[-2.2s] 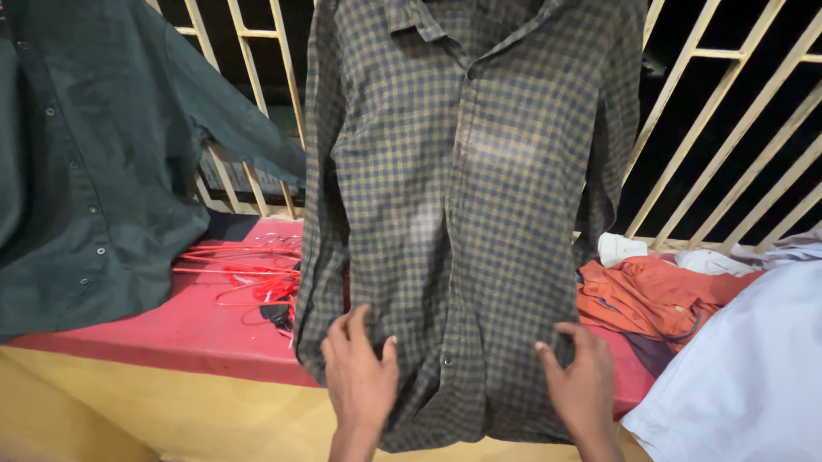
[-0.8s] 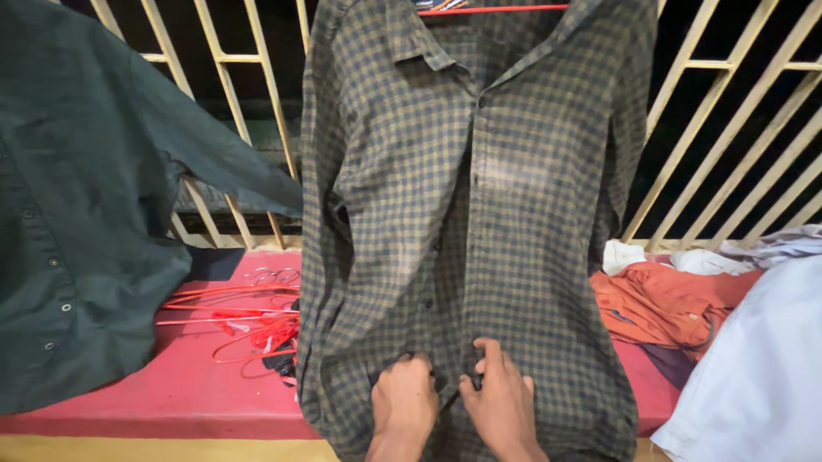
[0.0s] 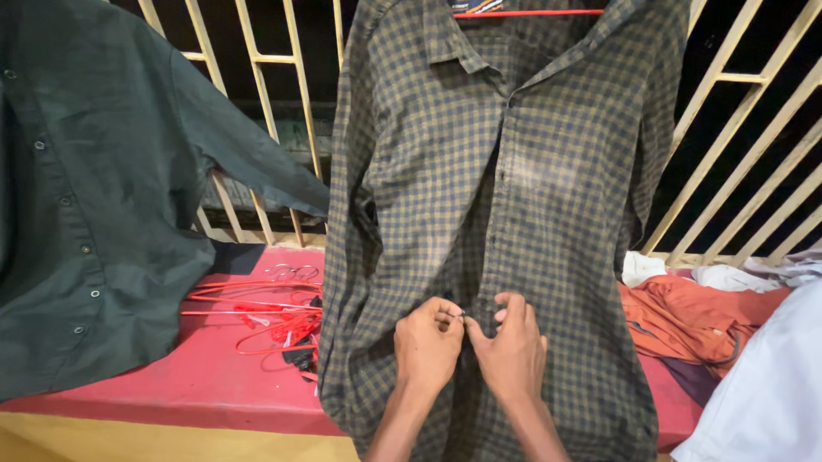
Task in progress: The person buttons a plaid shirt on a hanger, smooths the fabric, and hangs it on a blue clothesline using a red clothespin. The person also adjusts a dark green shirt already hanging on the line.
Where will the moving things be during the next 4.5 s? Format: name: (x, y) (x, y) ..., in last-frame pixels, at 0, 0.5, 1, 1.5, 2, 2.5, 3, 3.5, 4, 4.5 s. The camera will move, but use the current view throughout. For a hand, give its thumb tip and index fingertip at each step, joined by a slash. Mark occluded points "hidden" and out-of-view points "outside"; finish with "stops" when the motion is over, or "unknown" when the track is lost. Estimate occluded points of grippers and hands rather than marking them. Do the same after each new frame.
left hand: (457, 318)/(455, 313) (448, 331)/(442, 318) (451, 334)/(443, 329) (479, 325)/(477, 314) (480, 325)/(478, 317) (479, 328)/(480, 320) (476, 328)/(473, 318) (477, 334)/(466, 311) (476, 332)/(449, 308) (445, 312)/(443, 304)
right hand: (469, 324)/(501, 299) (466, 317)/(495, 297) (497, 326)/(503, 321) (498, 333)/(498, 327) (502, 331)/(493, 324) (496, 333)/(492, 323) (495, 331)/(490, 331) (497, 331)/(492, 332) (497, 332)/(492, 335) (505, 331)/(505, 323)

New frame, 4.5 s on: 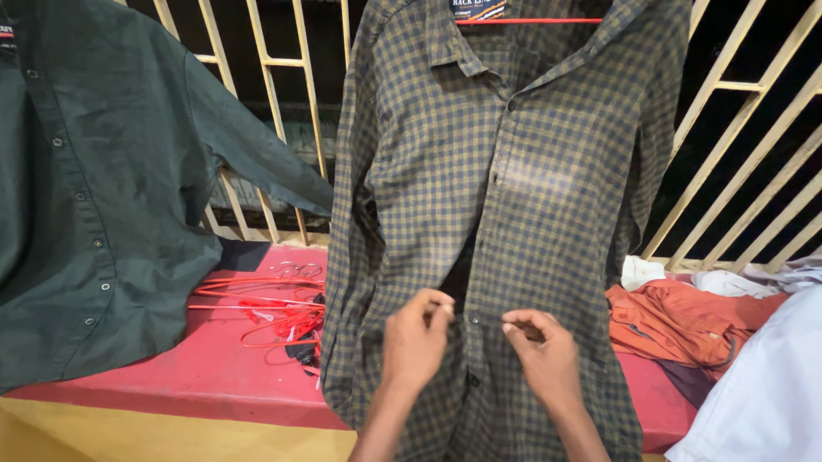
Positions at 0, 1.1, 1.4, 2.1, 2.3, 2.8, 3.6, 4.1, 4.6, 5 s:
olive and navy plaid shirt: (489, 223) (484, 216) (496, 212) (487, 227) (474, 227) (457, 231) (487, 233) stops
left hand: (447, 307)/(445, 300) (426, 296)/(428, 286) (440, 284)/(447, 272) (437, 271)/(443, 265) (441, 252)/(442, 244) (434, 249)/(435, 243) (457, 245)/(456, 238) (475, 250)/(472, 243) stops
right hand: (507, 328)/(506, 320) (512, 317)/(523, 303) (512, 303)/(519, 290) (504, 264)/(506, 254) (482, 258)/(486, 246) (446, 260)/(447, 250) (478, 262)/(498, 245) (491, 266)/(495, 259) (491, 263)/(488, 255) (485, 261)/(487, 258)

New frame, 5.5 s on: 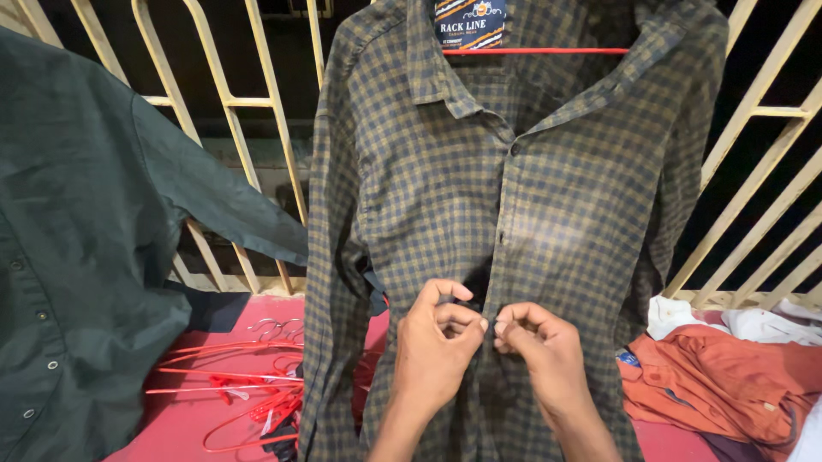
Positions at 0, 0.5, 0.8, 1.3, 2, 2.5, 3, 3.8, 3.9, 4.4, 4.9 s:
olive and navy plaid shirt: (495, 290) (495, 292) (497, 291) (497, 271) (492, 279) (493, 282) (492, 280) (497, 269) (497, 271) (502, 275) (508, 282)
left hand: (480, 320)/(466, 296) (480, 322)/(453, 296) (484, 318)/(462, 288) (457, 280)/(447, 238) (420, 220)/(416, 224) (408, 222)/(413, 218) (398, 221)/(387, 209) (461, 230)/(456, 231) (461, 227)/(455, 229) (476, 231)/(470, 232) (494, 237)/(484, 240)
right hand: (505, 327)/(500, 324) (503, 329)/(499, 324) (500, 332)/(500, 320) (506, 295)/(505, 281) (486, 283)/(482, 267) (456, 273)/(455, 249) (467, 260)/(475, 238) (484, 236)/(500, 225) (487, 232)/(518, 218) (509, 245)/(513, 235) (525, 252)/(527, 242)

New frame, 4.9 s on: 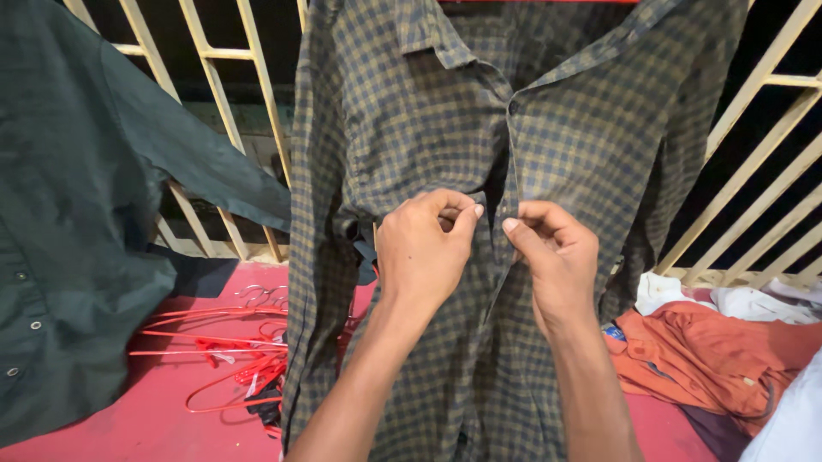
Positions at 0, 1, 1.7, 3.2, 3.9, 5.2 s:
olive and navy plaid shirt: (491, 254) (491, 262) (481, 253) (478, 252) (493, 253) (478, 228)
left hand: (476, 206)/(466, 210) (479, 213)/(472, 209) (472, 213)/(466, 212) (457, 132)/(455, 120) (516, 130)/(501, 124) (463, 55)/(456, 47)
right hand: (509, 224)/(512, 213) (495, 225)/(495, 218) (499, 219)/(495, 219) (504, 154)/(524, 144) (530, 147)/(521, 150) (597, 67)/(611, 67)

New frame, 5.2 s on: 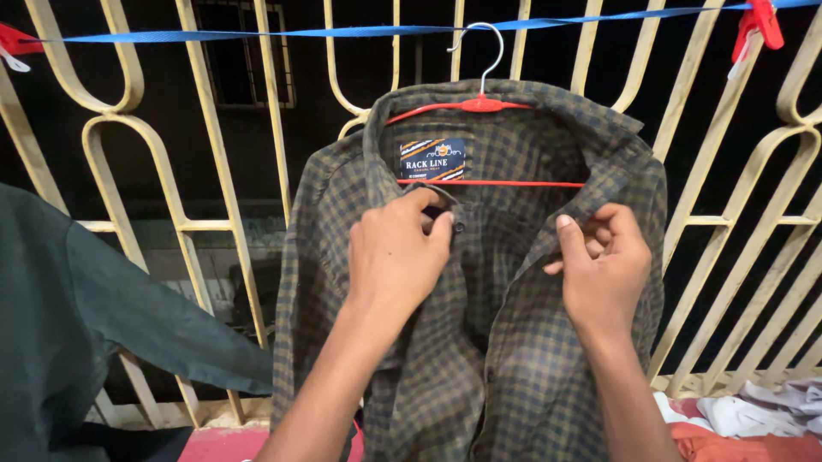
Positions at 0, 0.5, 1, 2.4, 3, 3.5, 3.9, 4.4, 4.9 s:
olive and navy plaid shirt: (475, 372) (471, 354) (463, 340) (462, 333) (457, 332) (455, 330) (453, 332) (455, 337) (459, 336)
left hand: (448, 214)/(440, 204) (479, 209)/(457, 189) (473, 208)/(465, 193) (479, 219)/(478, 203) (465, 217)/(466, 200) (466, 211)/(472, 198) (467, 217)/(475, 204) (481, 239)/(476, 229) (483, 240)/(480, 231)
right hand: (563, 218)/(574, 218) (524, 214)/(528, 211) (499, 215)/(501, 214) (488, 233)/(489, 227) (485, 228)/(488, 220) (484, 226)/(484, 223) (478, 228)/(485, 227) (502, 238)/(498, 234) (509, 240)/(503, 238)

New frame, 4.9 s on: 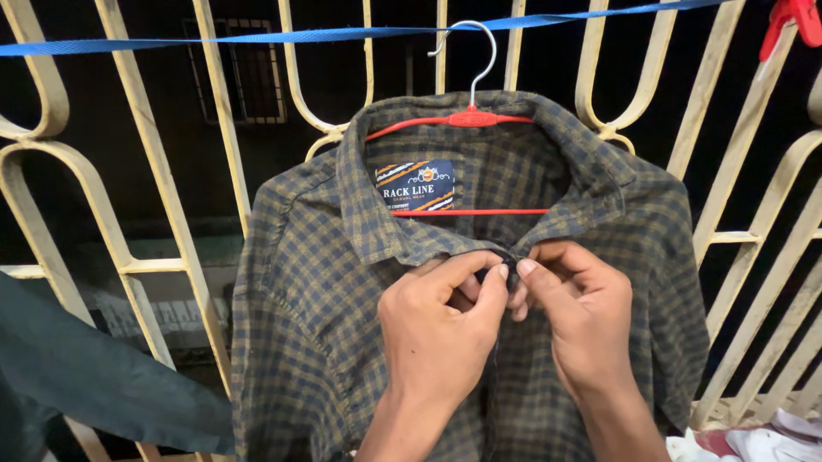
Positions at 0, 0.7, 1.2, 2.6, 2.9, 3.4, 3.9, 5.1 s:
olive and navy plaid shirt: (475, 389) (474, 389) (470, 390) (472, 341) (478, 329) (493, 318) (477, 322) (476, 385)
left hand: (499, 271)/(495, 260) (498, 270)/(491, 270) (496, 273)/(491, 264) (381, 204)/(378, 200) (317, 185)/(311, 157) (314, 212)/(313, 201) (264, 261)/(265, 248) (345, 404)/(321, 456)
right hand: (526, 266)/(519, 263) (531, 269)/(522, 264) (506, 275)/(512, 265) (594, 212)/(590, 205) (619, 152)/(624, 141) (650, 197)/(652, 203) (664, 253)/(663, 253) (620, 336)/(616, 326)

